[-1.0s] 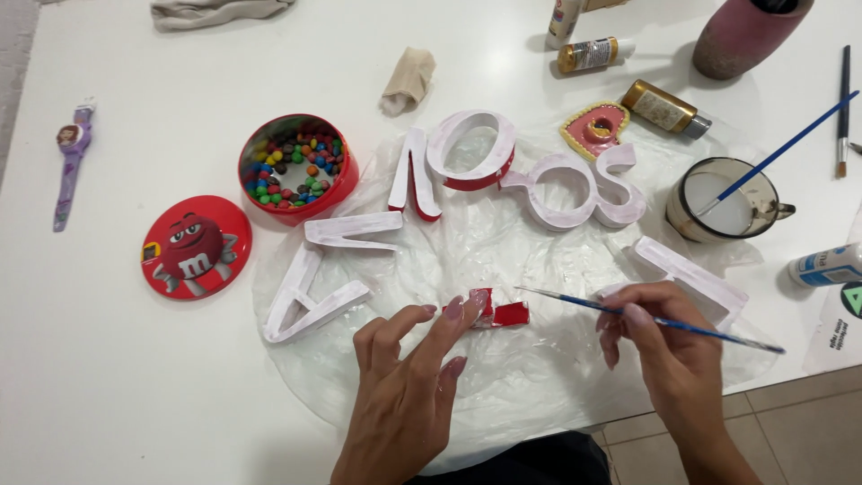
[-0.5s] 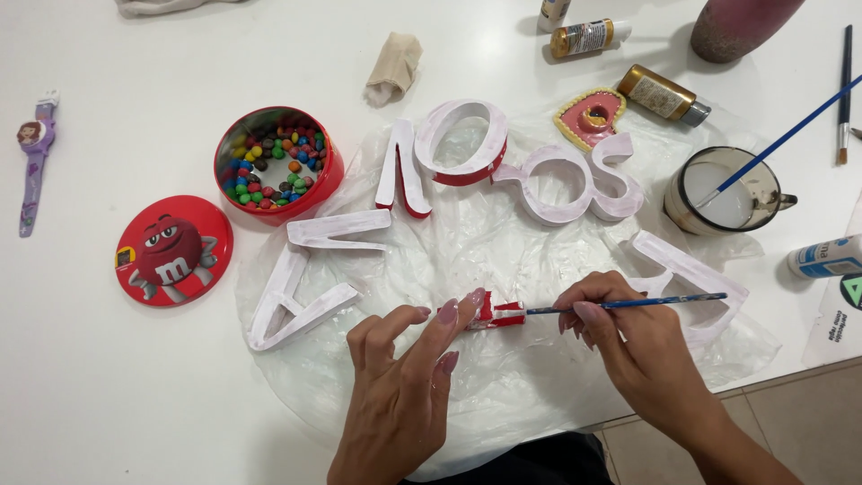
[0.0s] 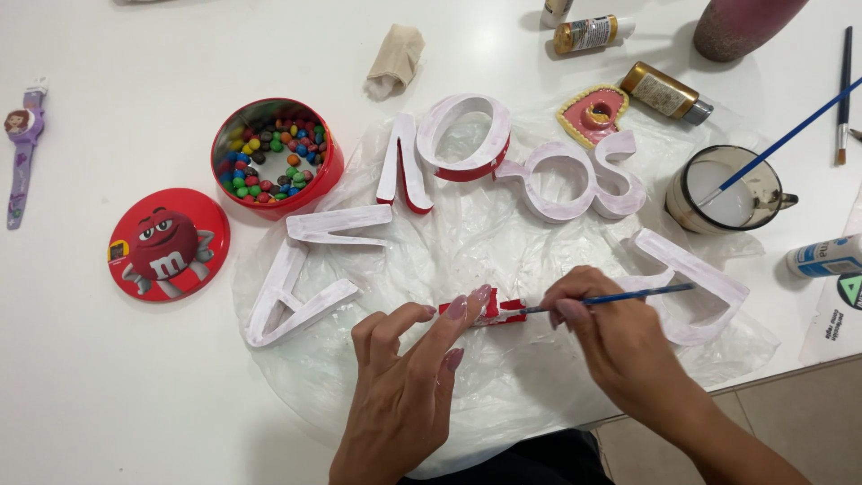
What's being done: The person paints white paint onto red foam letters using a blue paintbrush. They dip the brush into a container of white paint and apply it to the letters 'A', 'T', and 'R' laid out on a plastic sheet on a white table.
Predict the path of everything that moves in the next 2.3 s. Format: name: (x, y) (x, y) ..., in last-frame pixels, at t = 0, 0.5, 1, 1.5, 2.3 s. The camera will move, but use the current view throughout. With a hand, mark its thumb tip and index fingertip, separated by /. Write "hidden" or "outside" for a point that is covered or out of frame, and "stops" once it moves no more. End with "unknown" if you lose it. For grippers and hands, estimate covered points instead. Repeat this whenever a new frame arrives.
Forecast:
blue paintbrush with white paint smears: (593, 300) (610, 303) (634, 294) (645, 284) (609, 282)
right hand: (572, 296)/(553, 310) (583, 299)/(564, 309) (603, 292)/(580, 311) (613, 282)/(585, 298) (586, 280)/(556, 288)

